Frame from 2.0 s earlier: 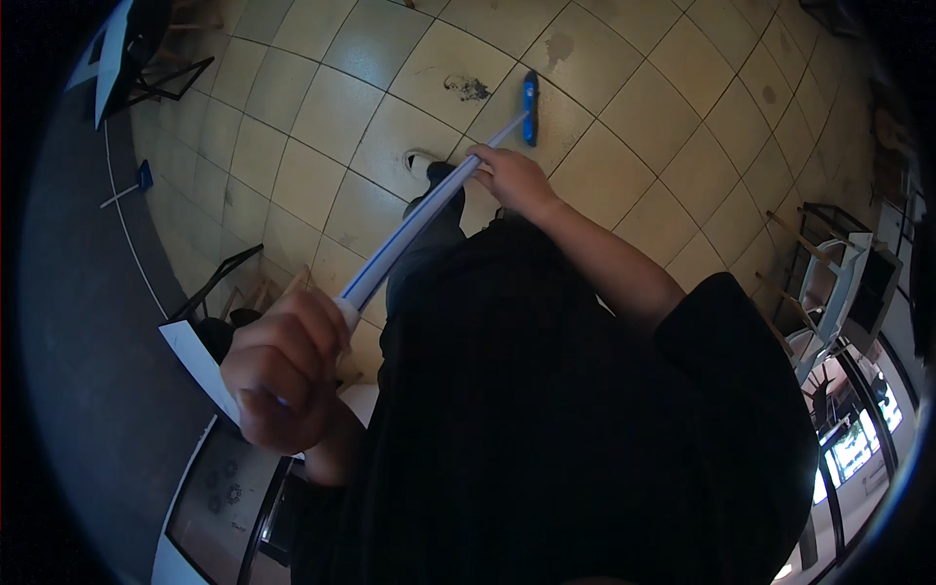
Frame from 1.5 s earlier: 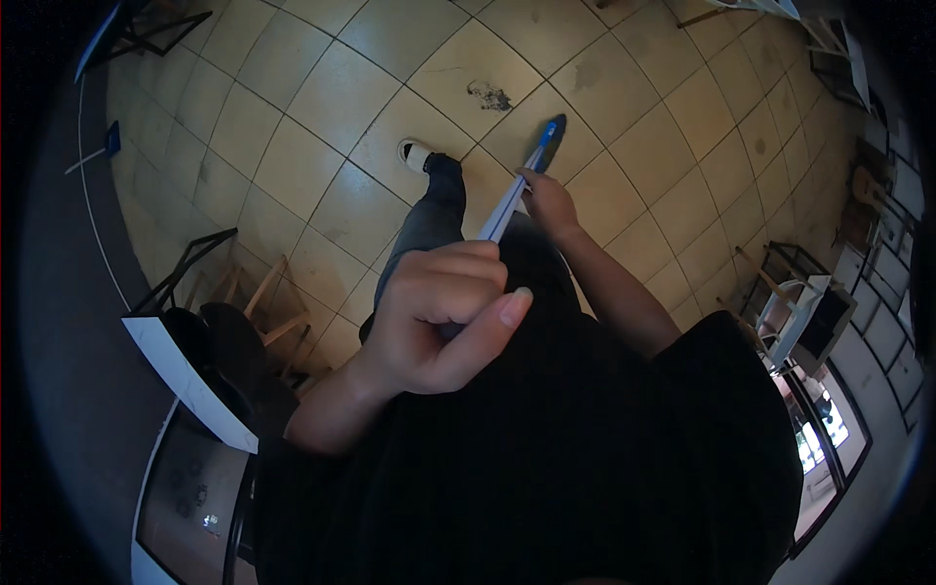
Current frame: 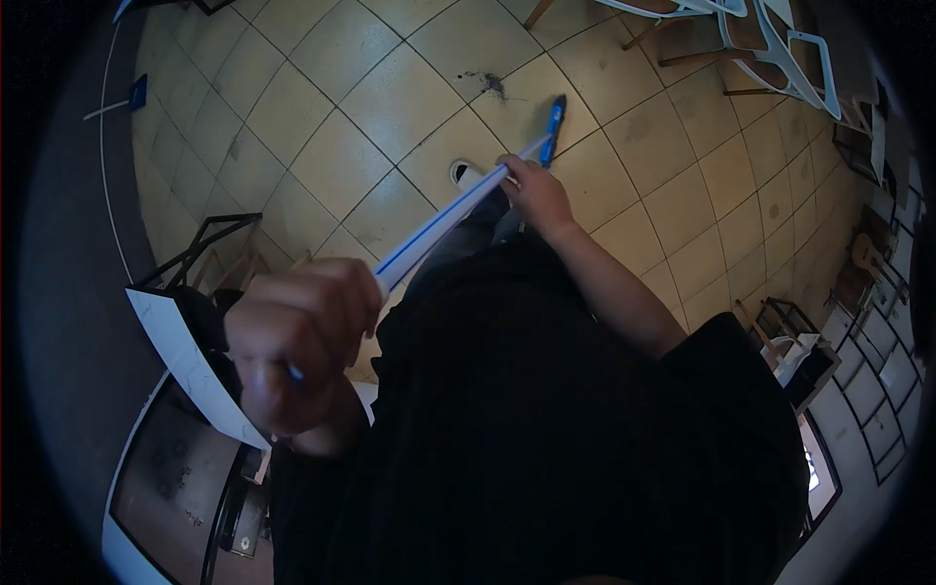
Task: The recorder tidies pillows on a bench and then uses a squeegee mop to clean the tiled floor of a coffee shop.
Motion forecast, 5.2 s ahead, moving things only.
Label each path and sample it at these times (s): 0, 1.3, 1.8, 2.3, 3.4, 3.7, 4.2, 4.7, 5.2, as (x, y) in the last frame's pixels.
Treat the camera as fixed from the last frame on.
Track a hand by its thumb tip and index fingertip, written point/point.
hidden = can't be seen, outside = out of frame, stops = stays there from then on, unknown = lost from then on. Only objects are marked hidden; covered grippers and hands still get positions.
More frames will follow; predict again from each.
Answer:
blue broom with long handle: (500, 173) (491, 145) (561, 158) (598, 102) (573, 38) (505, 20) (353, 62) (225, 128) (482, 150)
left hand: (270, 371)/(327, 377) (537, 311)/(472, 341) (467, 425)/(453, 406) (671, 187)/(626, 235) (797, 73)/(737, 177) unknown
right hand: (501, 181)/(502, 164) (486, 151)/(480, 138) (546, 153)/(545, 138) (562, 109)/(557, 93) (503, 83)/(496, 76) (477, 84)/(472, 73) (406, 94)/(404, 84) (311, 133)/(307, 125) (506, 161)/(507, 151)

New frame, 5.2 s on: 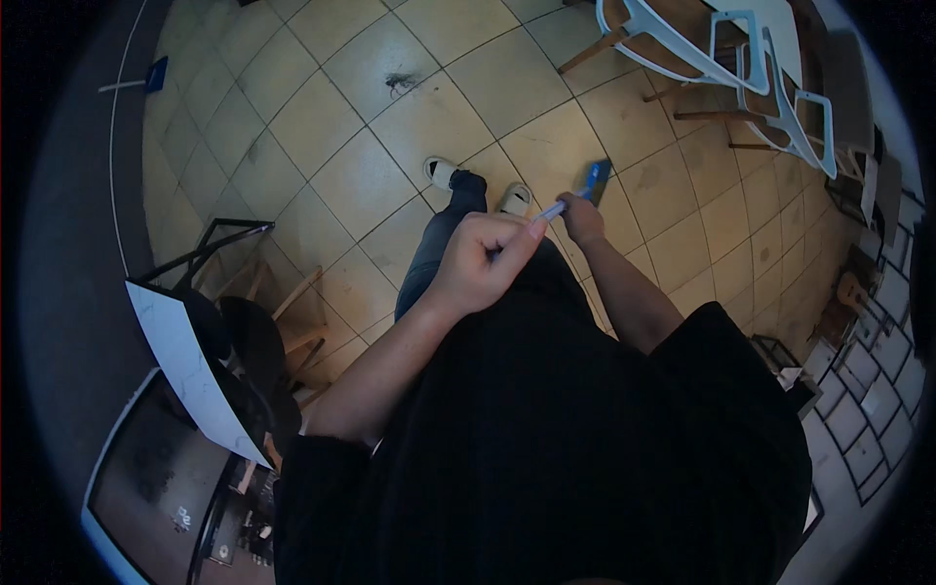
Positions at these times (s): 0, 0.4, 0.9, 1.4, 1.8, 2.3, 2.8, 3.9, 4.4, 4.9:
blue broom with long handle: (562, 206) (581, 153) (623, 225) (540, 198) (478, 144) (237, 99) (309, 124) (290, 123) (211, 97) (259, 149)
left hand: (529, 216)/(500, 263) (714, 480)/(623, 448) (659, 273)/(615, 318) (559, 542)/(494, 501) (385, 116)/(371, 172) (132, 141)/(135, 178) (171, 151)/(170, 186) (154, 172)/(154, 192) (101, 189)/(112, 206) (124, 186)/(135, 213)
right hand: (558, 207)/(558, 198) (509, 147)/(506, 134) (579, 213)/(580, 200) (509, 195)/(507, 176) (490, 177)/(494, 162) (299, 114)/(301, 102) (381, 151)/(389, 135) (355, 148)/(358, 136) (267, 114)/(267, 103) (342, 164)/(347, 151)

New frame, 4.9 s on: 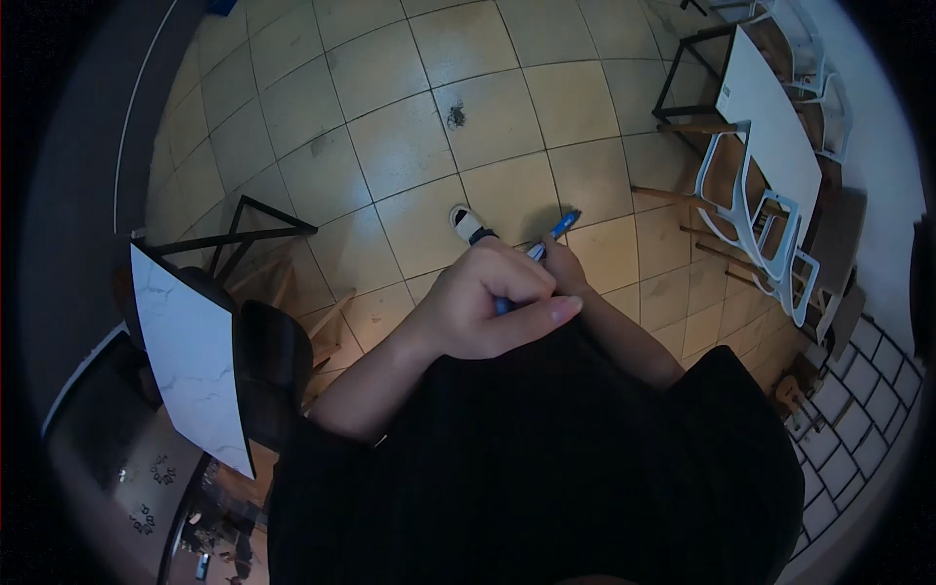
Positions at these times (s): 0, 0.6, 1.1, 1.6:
blue broom with long handle: (541, 249) (418, 241) (579, 190) (641, 33)
left hand: (565, 313)/(497, 328) (530, 518)/(467, 482) (576, 393)/(577, 374) (759, 68)/(741, 78)
right hand: (532, 256)/(536, 242) (456, 215)/(462, 194) (602, 181)/(592, 165) (609, 70)/(610, 59)

